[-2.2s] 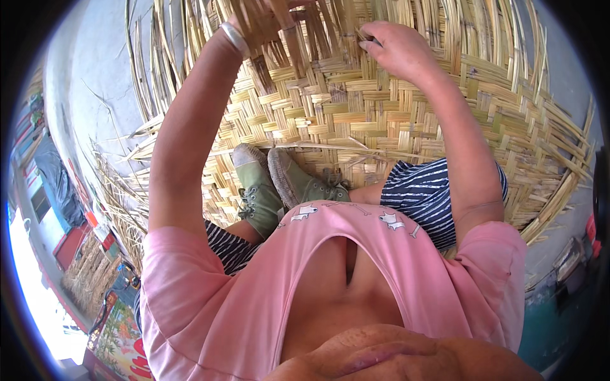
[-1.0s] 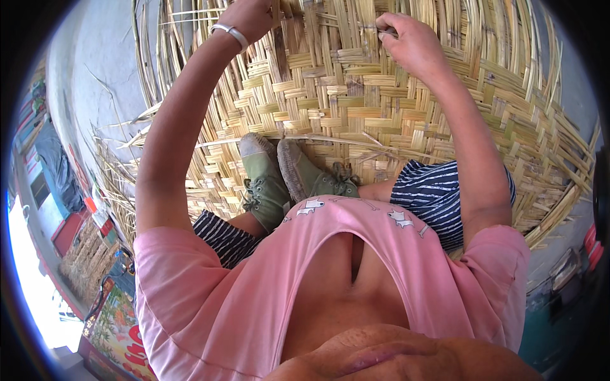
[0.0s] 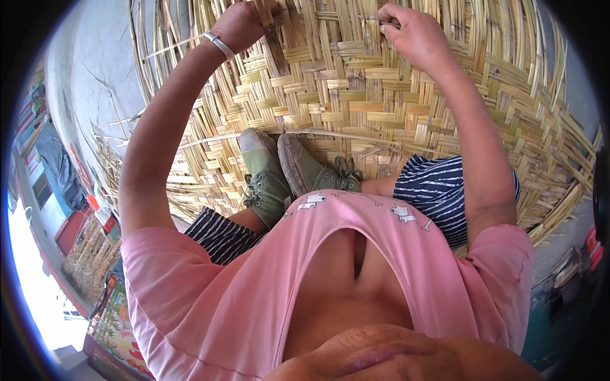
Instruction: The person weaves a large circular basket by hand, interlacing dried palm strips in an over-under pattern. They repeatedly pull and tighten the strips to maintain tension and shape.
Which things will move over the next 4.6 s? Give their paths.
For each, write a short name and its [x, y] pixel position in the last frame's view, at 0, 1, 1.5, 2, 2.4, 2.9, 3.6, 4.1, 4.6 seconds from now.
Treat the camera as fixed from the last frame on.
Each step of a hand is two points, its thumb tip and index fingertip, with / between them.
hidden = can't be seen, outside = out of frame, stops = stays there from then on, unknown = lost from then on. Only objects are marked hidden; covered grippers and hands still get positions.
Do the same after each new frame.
dried palm strip: [191, 40] [253, 49] [252, 51] [274, 47] [270, 52] [222, 61] hidden hidden hidden
left hand: [279, 20]/[275, 22] [262, 41]/[270, 35] [258, 41]/[261, 39] [273, 41]/[265, 43] [263, 47]/[253, 53] [220, 64]/[215, 67] [225, 40]/[225, 34] [235, 17]/[229, 18] [250, 13]/[240, 27]
right hand: [389, 31]/[387, 33] [394, 41]/[395, 46] [389, 37]/[363, 18] [371, 40]/[348, 25] [388, 52]/[369, 29] [293, 41]/[293, 35] [269, 38]/[281, 33] [269, 41]/[278, 37] [270, 42]/[278, 40]

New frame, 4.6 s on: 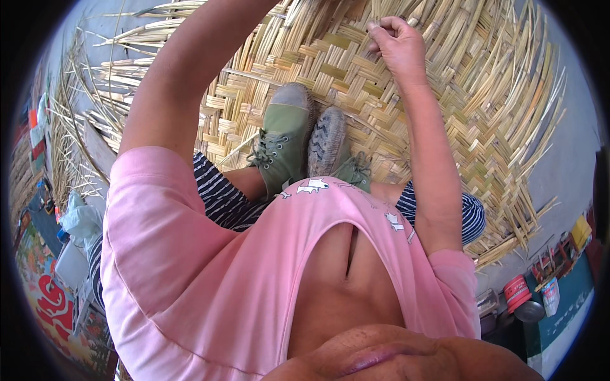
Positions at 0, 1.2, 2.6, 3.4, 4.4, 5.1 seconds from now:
left hand: outside outside outside outside [287, 17]/[291, 15] outside
right hand: [369, 25]/[372, 27] [372, 19]/[373, 23] [363, 21]/[359, 13] [365, 52]/[352, 30] [374, 45]/[381, 50] [368, 45]/[381, 46]

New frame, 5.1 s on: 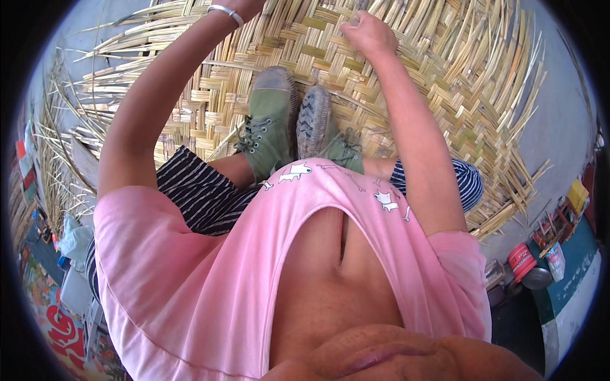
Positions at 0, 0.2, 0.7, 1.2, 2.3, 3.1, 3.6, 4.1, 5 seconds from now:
long dried palm strip: hidden hidden hidden [253, 23] [210, 27] [218, 70] [220, 73] [214, 75] outside
long dried palm strip: hidden hidden hidden hidden hidden [202, 26] [202, 26] [202, 26] [130, 54]
left hand: outside outside outside [320, 62]/[315, 48] [136, 43]/[131, 45] outside [137, 19]/[137, 21] [135, 40]/[137, 40] [93, 58]/[97, 51]
right hand: [343, 26]/[357, 26] [348, 31]/[356, 29] [355, 96]/[356, 91] [358, 84]/[358, 75] [394, 70]/[398, 68] [372, 71]/[373, 67] [357, 72]/[358, 68] [364, 71]/[364, 66] [442, 38]/[443, 31]

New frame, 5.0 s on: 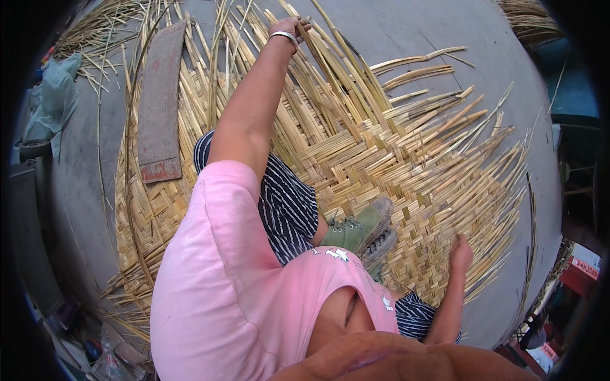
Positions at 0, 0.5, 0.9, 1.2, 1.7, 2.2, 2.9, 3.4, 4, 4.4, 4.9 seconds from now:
long dried palm strip: [419, 168] [484, 188] [449, 57] [470, 72] [444, 85] [448, 113] [452, 113] [443, 148] [419, 164] [422, 161] [428, 157]
long dried palm strip: [310, 62] [337, 55] [424, 52] [457, 65] [434, 73] [407, 81] [446, 101] [439, 129] [413, 145] [413, 143] [418, 145]
left hand: [296, 18]/[299, 18] [328, 5]/[333, 7] [408, 67]/[408, 74] [417, 92]/[418, 99] [392, 46]/[389, 32] [409, 114]/[413, 114] [406, 159]/[410, 163] [414, 171]/[427, 168] [420, 176]/[419, 171] [419, 184]/[416, 178] [431, 170]/[425, 166]
right hand: [456, 243]/[458, 239] [475, 194]/[472, 189] [449, 56]/[442, 49] [457, 76]/[453, 69] [428, 111]/[419, 110] [428, 138]/[419, 134] [427, 144]/[424, 143] [422, 184]/[417, 179] [410, 195]/[403, 186] [405, 201]/[397, 197] [412, 196]/[407, 192]

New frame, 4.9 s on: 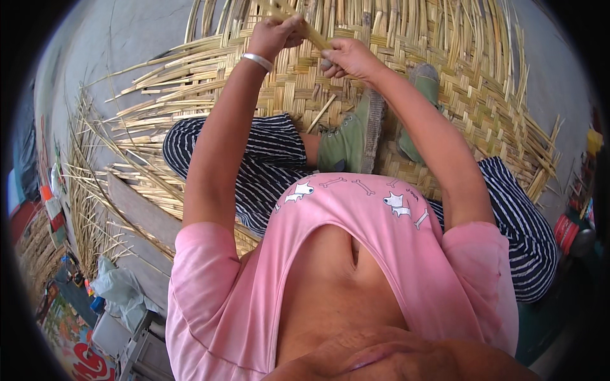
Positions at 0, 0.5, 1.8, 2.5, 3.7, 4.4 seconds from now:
long dried palm strip: [286, 14] [380, 5] outside outside outside [270, 16]
long dried palm strip: [286, 14] hidden hidden outside outside [270, 16]
left hand: [302, 16]/[301, 20] [326, 5]/[317, 7] outside outside outside [274, 9]/[272, 6]
right hand: [323, 50]/[320, 52] [368, 18]/[364, 22] [363, 19]/[362, 17] [356, 29]/[357, 35] stops

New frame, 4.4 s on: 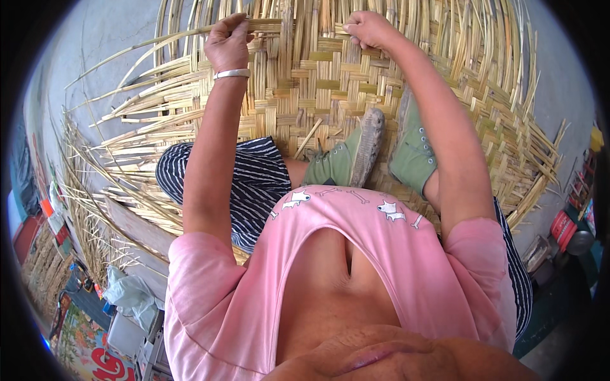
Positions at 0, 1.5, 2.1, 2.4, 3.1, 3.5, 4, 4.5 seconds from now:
long dried palm strip: [243, 26] [169, 68] [169, 68] [169, 68] [178, 63] [211, 43] [212, 44] [202, 51]
long dried palm strip: [243, 26] hidden hidden hidden hidden [211, 43] [211, 45] hidden
left hand: [245, 20]/[243, 15] [245, 15]/[243, 9] [269, 11]/[256, 16] [265, 14]/[263, 15] [217, 16]/[218, 8] [213, 41]/[212, 34] [203, 45]/[203, 39] [172, 49]/[177, 43]
right hand: [344, 28]/[350, 33] [270, 23]/[278, 21] [273, 25]/[283, 24] [274, 23]/[283, 23] [270, 30]/[272, 22] [271, 32]/[273, 24] [270, 31]/[272, 24] [228, 39]/[228, 35]

